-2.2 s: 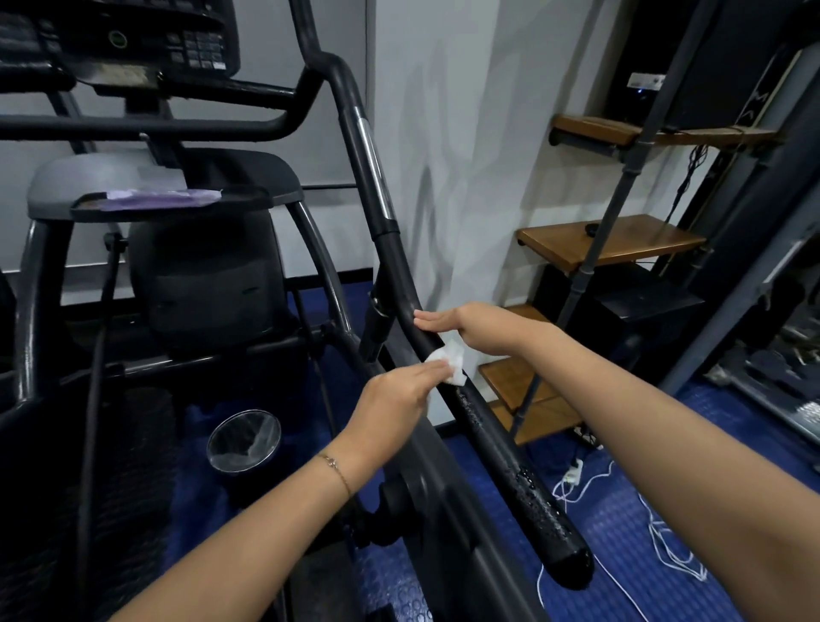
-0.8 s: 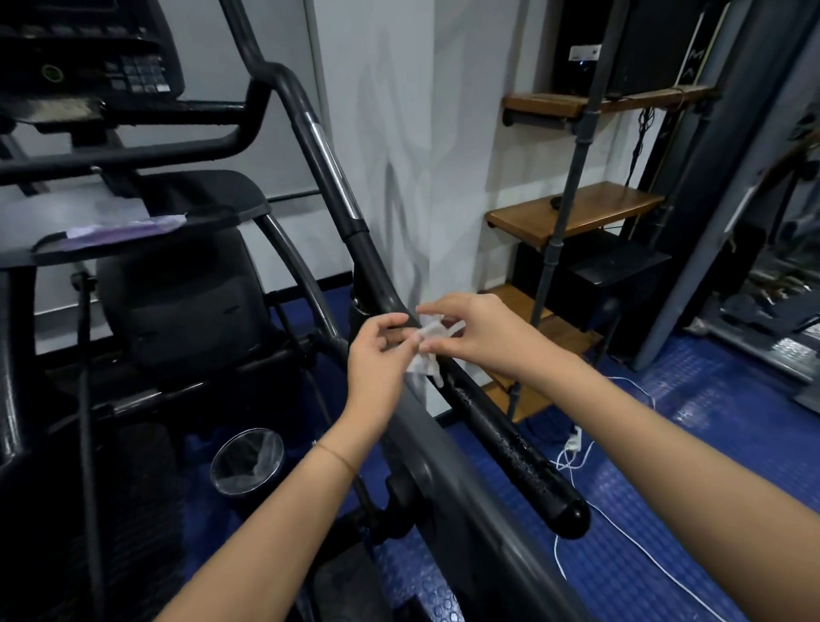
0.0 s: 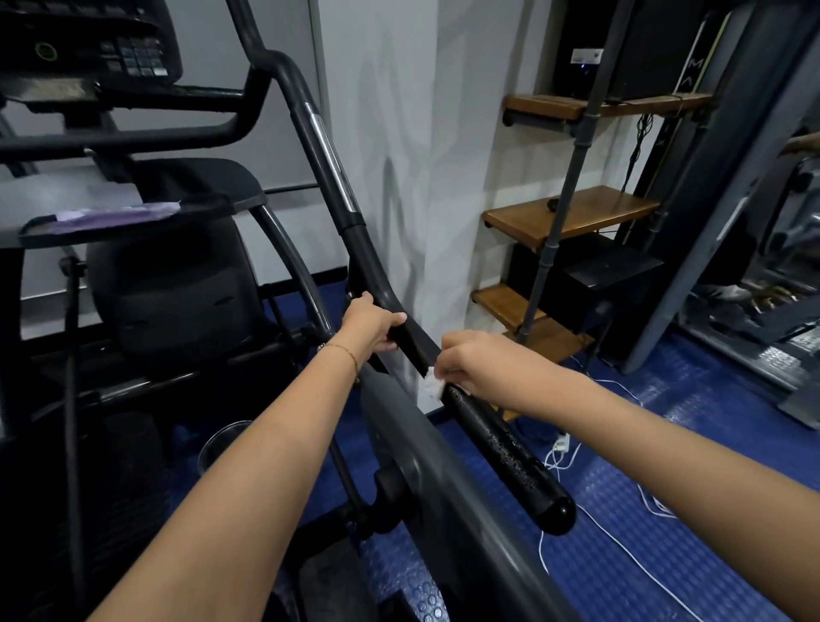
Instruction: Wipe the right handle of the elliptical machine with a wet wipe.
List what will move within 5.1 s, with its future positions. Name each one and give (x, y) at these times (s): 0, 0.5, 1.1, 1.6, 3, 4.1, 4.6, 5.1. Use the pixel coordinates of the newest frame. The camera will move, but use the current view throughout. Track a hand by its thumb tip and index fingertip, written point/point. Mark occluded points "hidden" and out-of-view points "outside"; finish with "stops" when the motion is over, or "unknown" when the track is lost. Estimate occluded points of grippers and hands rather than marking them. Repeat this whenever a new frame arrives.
white wet wipe: (434, 380) (446, 391) (453, 385) (470, 421) (519, 465) (421, 369) (457, 416) (480, 417)
left hand: (404, 319)/(389, 303) (402, 314)/(388, 308) (408, 319)/(385, 306) (418, 332)/(410, 325) (468, 396)/(443, 374) (426, 347)/(428, 353) (451, 438)/(464, 410) (460, 447)/(487, 420)
right hand: (440, 368)/(435, 373) (455, 383)/(435, 386) (463, 382)/(449, 386) (487, 417)/(473, 417) (539, 466)/(520, 468) (433, 358)/(422, 347) (448, 345)/(439, 341) (441, 348)/(424, 346)

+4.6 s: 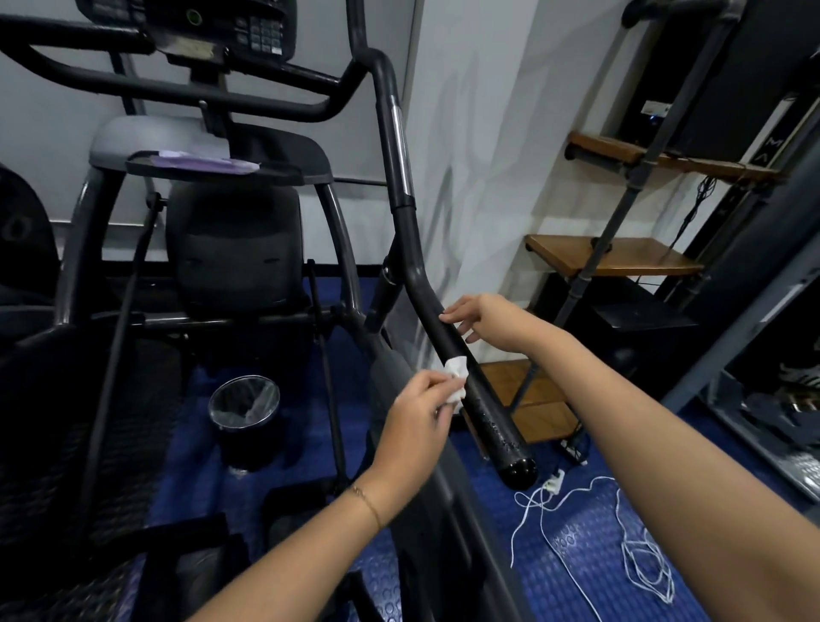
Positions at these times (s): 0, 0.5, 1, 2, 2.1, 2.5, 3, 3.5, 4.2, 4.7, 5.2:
white wet wipe: (455, 378) (475, 382) (500, 415) (441, 349) (396, 334) (436, 365) (430, 365) (441, 304) (433, 302) (433, 306) (433, 310)
left hand: (445, 396)/(463, 376) (452, 403)/(480, 385) (474, 436)/(502, 422) (427, 361)/(445, 350) (399, 335)/(403, 328) (430, 357)/(436, 357) (428, 356)/(432, 353) (440, 274)/(442, 285) (417, 250)/(405, 243) (418, 252)/(398, 246) (419, 259)/(398, 244)
right hand: (462, 321)/(455, 319) (455, 324)/(441, 321) (458, 324)/(447, 324) (482, 313)/(442, 306) (467, 310)/(437, 304) (459, 309)/(433, 312) (463, 316)/(433, 314) (447, 291)/(455, 294) (433, 296)/(434, 316) (426, 300)/(424, 297) (436, 292)/(434, 294)

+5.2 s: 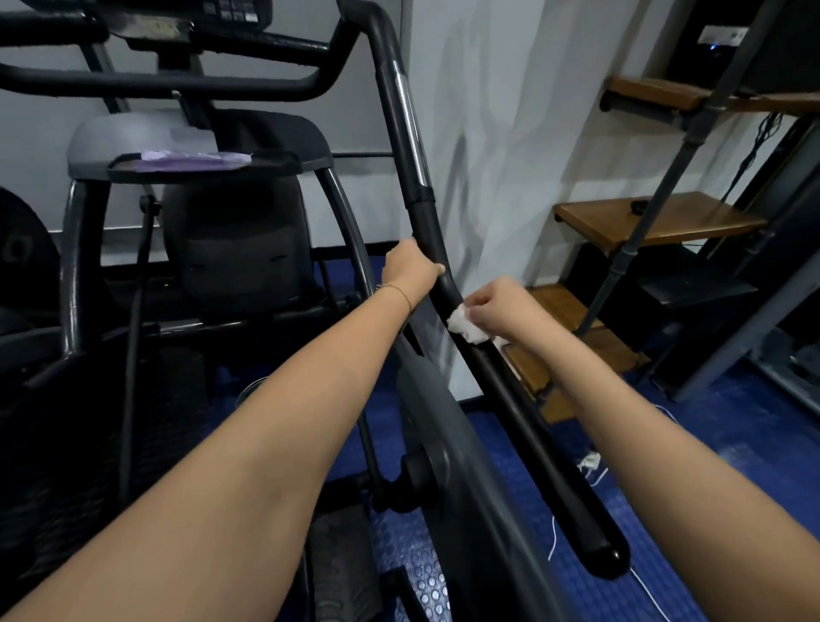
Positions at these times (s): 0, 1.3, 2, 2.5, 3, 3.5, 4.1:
white wet wipe: (466, 324) (479, 326) (505, 369) (535, 402) (535, 437) (535, 478) (501, 411)
left hand: (445, 265)/(418, 246) (453, 287)/(428, 273) (458, 296)/(429, 282) (481, 326)/(462, 312) (483, 330)/(457, 319) (479, 327)/(453, 316) (476, 324)/(459, 311)
right hand: (468, 305)/(465, 305) (502, 331)/(484, 318) (532, 378)/(500, 362) (549, 424)/(533, 401) unknown

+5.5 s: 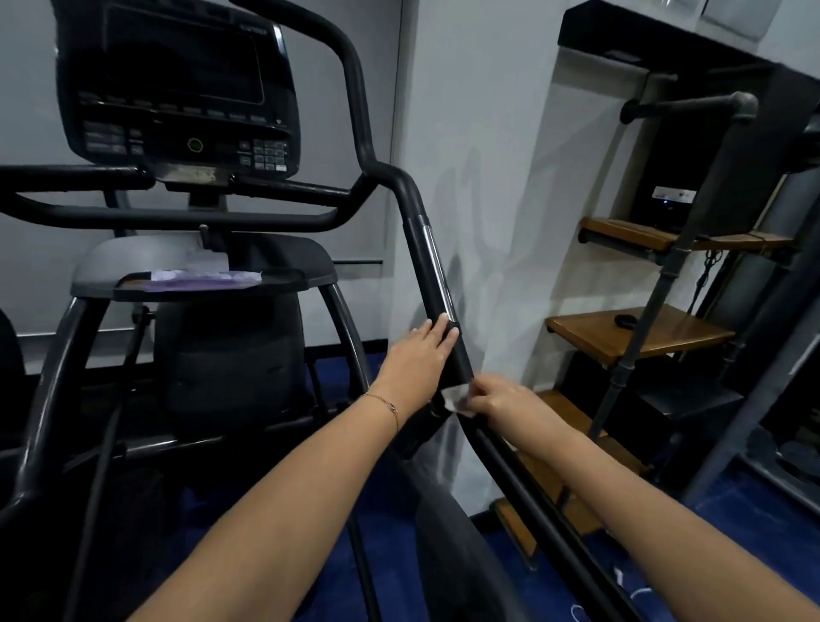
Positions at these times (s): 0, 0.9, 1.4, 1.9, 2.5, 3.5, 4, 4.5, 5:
white wet wipe: (457, 399) (444, 289) (403, 197) (405, 219) (406, 220) (411, 172) (414, 175) (405, 165) (397, 168)
left hand: (437, 353)/(462, 313) (420, 300)/(416, 284) (445, 306)/(438, 295) (438, 313)/(438, 293) (411, 268)/(426, 274) (384, 191)/(415, 184) (381, 191)/(414, 189) (368, 177)/(406, 160) (370, 169)/(404, 161)
right hand: (480, 422)/(463, 408) (459, 300)/(449, 292) (406, 215)/(421, 214) (432, 228)/(408, 225) (430, 223)/(405, 222) (407, 237)/(423, 203) (402, 230)/(419, 195) stops

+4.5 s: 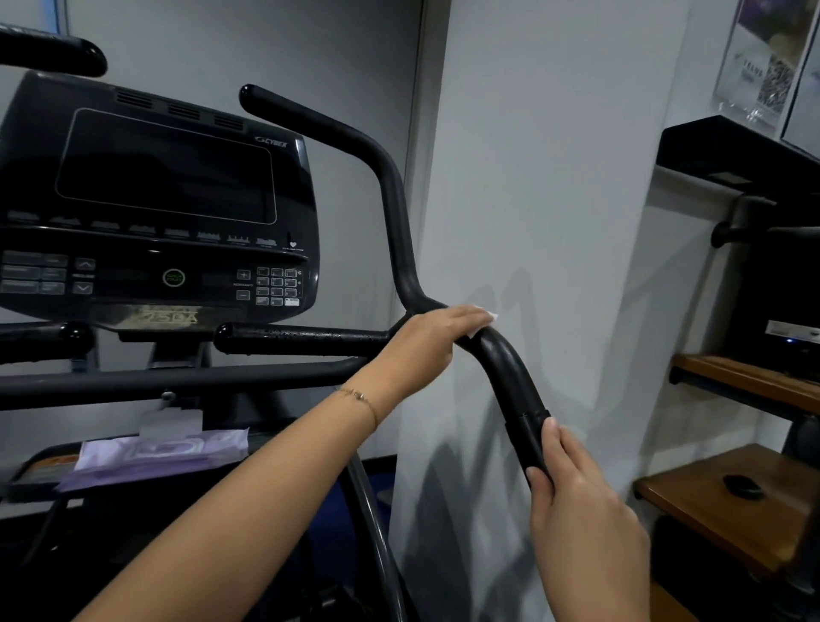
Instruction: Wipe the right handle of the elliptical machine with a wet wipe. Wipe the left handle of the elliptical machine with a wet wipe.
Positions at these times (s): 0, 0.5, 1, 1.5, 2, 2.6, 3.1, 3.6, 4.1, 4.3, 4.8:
white wet wipe: (488, 317) (471, 318) (533, 361) (533, 359) (522, 479) (334, 593) outside outside outside outside (43, 263)
left hand: (431, 333)/(488, 309) (432, 320)/(479, 307) (473, 390)/(547, 372) (500, 400)/(545, 372) (481, 436)/(501, 400) (331, 618)/(337, 547) outside outside outside outside (16, 234)/(25, 220)
right hand: (521, 449)/(539, 385) (527, 446)/(547, 385) (548, 466)/(558, 398) (549, 461)/(550, 403) (524, 473)/(519, 465) (331, 578)/(329, 584) outside outside outside outside (48, 250)/(34, 224)

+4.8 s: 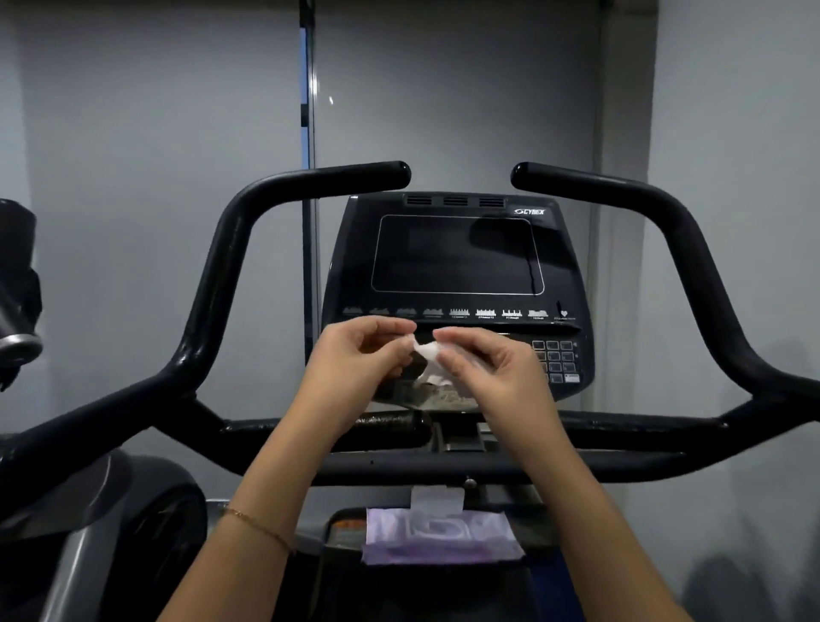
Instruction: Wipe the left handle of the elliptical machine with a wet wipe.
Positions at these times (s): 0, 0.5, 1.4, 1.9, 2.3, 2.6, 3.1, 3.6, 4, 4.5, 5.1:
white wet wipe: (433, 363) (481, 304) (642, 184) (643, 204) (624, 204) (530, 198) (485, 237) (435, 159) (382, 164) (368, 168) (342, 170)
left hand: (412, 338)/(419, 324) (469, 281)/(473, 266) (504, 187)/(531, 150) (497, 187)/(530, 154) (497, 187)/(533, 153) (500, 191)/(533, 156) (478, 235)/(474, 236) (241, 199)/(229, 191) (234, 218)/(227, 210) (222, 220)/(225, 212) (220, 232)/(226, 213)
right hand: (438, 351)/(429, 328) (477, 290)/(481, 288) (664, 187)/(660, 185) (648, 205)/(636, 212) (674, 194)/(637, 225) (527, 203)/(525, 190) (485, 219)/(477, 228) (446, 157)/(440, 155) (391, 184)/(377, 150) (354, 173)/(342, 145) (345, 182)/(327, 148)

